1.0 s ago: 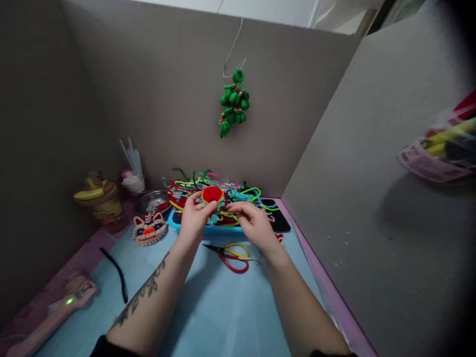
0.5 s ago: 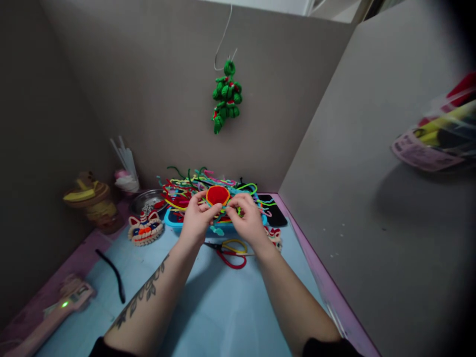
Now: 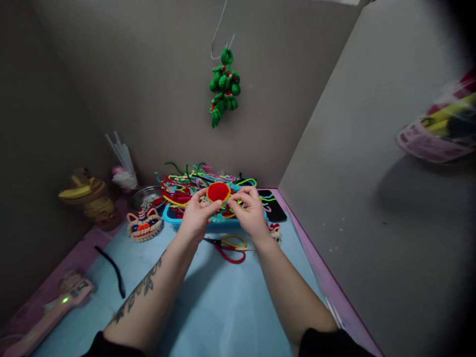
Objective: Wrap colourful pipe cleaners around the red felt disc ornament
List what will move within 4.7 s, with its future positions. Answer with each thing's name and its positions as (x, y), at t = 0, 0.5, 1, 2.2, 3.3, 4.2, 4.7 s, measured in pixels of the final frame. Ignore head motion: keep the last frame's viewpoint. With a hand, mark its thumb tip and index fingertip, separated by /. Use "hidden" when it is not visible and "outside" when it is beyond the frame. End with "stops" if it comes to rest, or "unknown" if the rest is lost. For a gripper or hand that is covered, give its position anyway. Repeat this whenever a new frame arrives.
teal wavy pipe cleaner: (228, 206) (226, 204) (233, 211) (231, 198) (229, 190) (230, 188) (219, 193)

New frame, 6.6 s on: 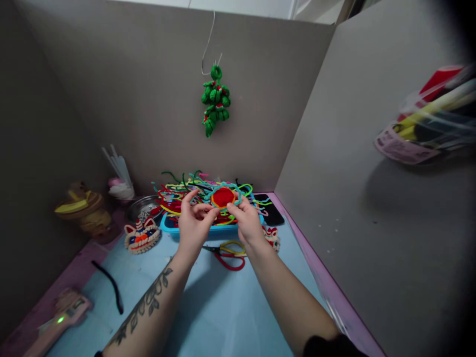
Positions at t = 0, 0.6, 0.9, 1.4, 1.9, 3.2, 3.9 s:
red disc ornament with orange rim: (223, 197) (220, 218) (222, 215) (225, 220) (218, 219) (219, 226) (213, 206)
teal wavy pipe cleaner: (235, 191) (229, 208) (221, 203) (224, 205) (220, 201) (224, 206) (217, 187)
left hand: (218, 210)/(199, 191) (230, 232)/(229, 209) (224, 220)/(222, 203) (226, 228)/(228, 210) (213, 203)/(223, 205) (216, 210)/(225, 214) (191, 197)/(200, 192)
right hand: (228, 203)/(226, 206) (224, 218)/(230, 222) (225, 210)/(229, 193) (230, 214)/(231, 195) (222, 217)/(226, 195) (225, 219)/(231, 194) (225, 205)/(225, 210)

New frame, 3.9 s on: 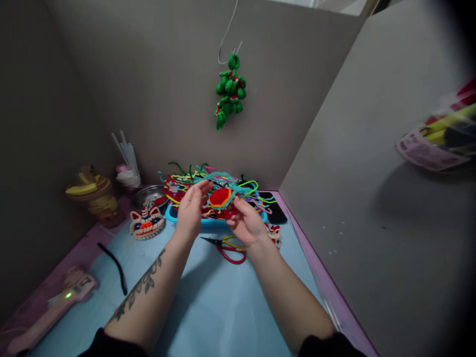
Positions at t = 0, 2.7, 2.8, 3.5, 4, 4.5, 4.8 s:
red disc ornament with orange rim: (219, 198) (241, 230) (244, 231) (221, 254) (214, 250) (212, 257) (213, 257)
teal wavy pipe cleaner: (225, 179) (256, 229) (257, 232) (227, 267) (222, 246) (223, 251) (226, 253)
right hand: (232, 198)/(231, 204) (249, 237)/(254, 232) (250, 238)/(255, 234) (233, 253)/(232, 253) (222, 265)/(220, 268) (221, 272)/(222, 274) (219, 276)/(218, 273)

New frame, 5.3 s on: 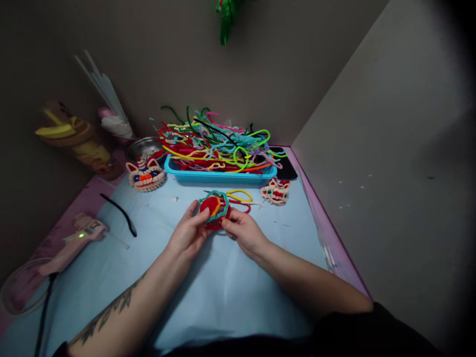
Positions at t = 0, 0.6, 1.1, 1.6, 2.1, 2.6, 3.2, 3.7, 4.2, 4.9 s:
red disc ornament with orange rim: (211, 207) (214, 214) (215, 213) (223, 209) (222, 208) stops
teal wavy pipe cleaner: (224, 203) (220, 201) (221, 201) (219, 216) (219, 217) (219, 215) (220, 215) (218, 212) (221, 217) (223, 218)
left hand: (209, 211)/(199, 200) (219, 217)/(205, 201) (221, 217)/(205, 198) (225, 224)/(218, 209) (223, 223)/(218, 211) (222, 222)/(215, 208) (225, 222)/(218, 209) (224, 216)/(212, 205) (217, 211)/(203, 205) (221, 214)/(207, 205)
right hand: (221, 220)/(223, 221) (229, 222)/(225, 222) (229, 218)/(226, 219) (230, 219)/(227, 218) (230, 217)/(227, 220) (229, 218)/(227, 218) (232, 217)/(230, 221) (229, 216)/(227, 218) (233, 215)/(230, 216) (233, 213)/(231, 216)

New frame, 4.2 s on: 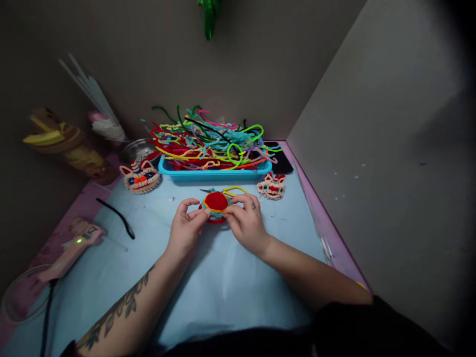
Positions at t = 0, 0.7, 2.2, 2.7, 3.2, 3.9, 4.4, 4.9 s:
teal wavy pipe cleaner: (216, 215) (219, 216) (221, 219) (224, 210) (220, 207) (222, 212) (220, 223) (217, 208)
left hand: (212, 210)/(198, 204) (216, 212)/(203, 205) (218, 216)/(212, 204) (212, 212)/(206, 201) (205, 209)/(201, 199) (213, 212)/(206, 202) (215, 215)/(211, 205) (208, 209)/(201, 200)
right hand: (228, 213)/(225, 214) (229, 210)/(227, 213) (225, 214)/(226, 218) (230, 211)/(229, 204) (233, 207)/(227, 205) (225, 210)/(226, 208) (220, 222)/(220, 218) (229, 208)/(226, 200)

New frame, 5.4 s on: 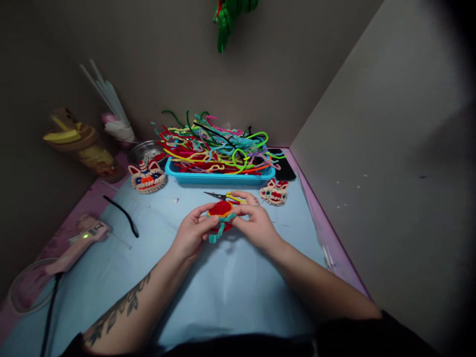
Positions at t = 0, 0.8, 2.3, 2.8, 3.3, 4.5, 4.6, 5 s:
red disc ornament with orange rim: (220, 210) (216, 208) (216, 207) (216, 207) (218, 208) (212, 205) (214, 205) (216, 207)
teal wavy pipe cleaner: (221, 228) (226, 215) (225, 230) (228, 233) (227, 235) (226, 221) (224, 223) (232, 200)
left hand: (220, 218)/(216, 207) (218, 215)/(210, 205) (219, 216)/(211, 205) (219, 216)/(211, 206) (223, 218)/(214, 207) (213, 211)/(206, 202) (215, 212)/(208, 204) (219, 214)/(211, 205)
right hand: (232, 218)/(228, 220) (218, 233)/(212, 232) (228, 213)/(226, 215) (226, 212)/(224, 216) (224, 217)/(224, 225) (233, 214)/(223, 210) (222, 225)/(219, 214) (228, 214)/(229, 220)

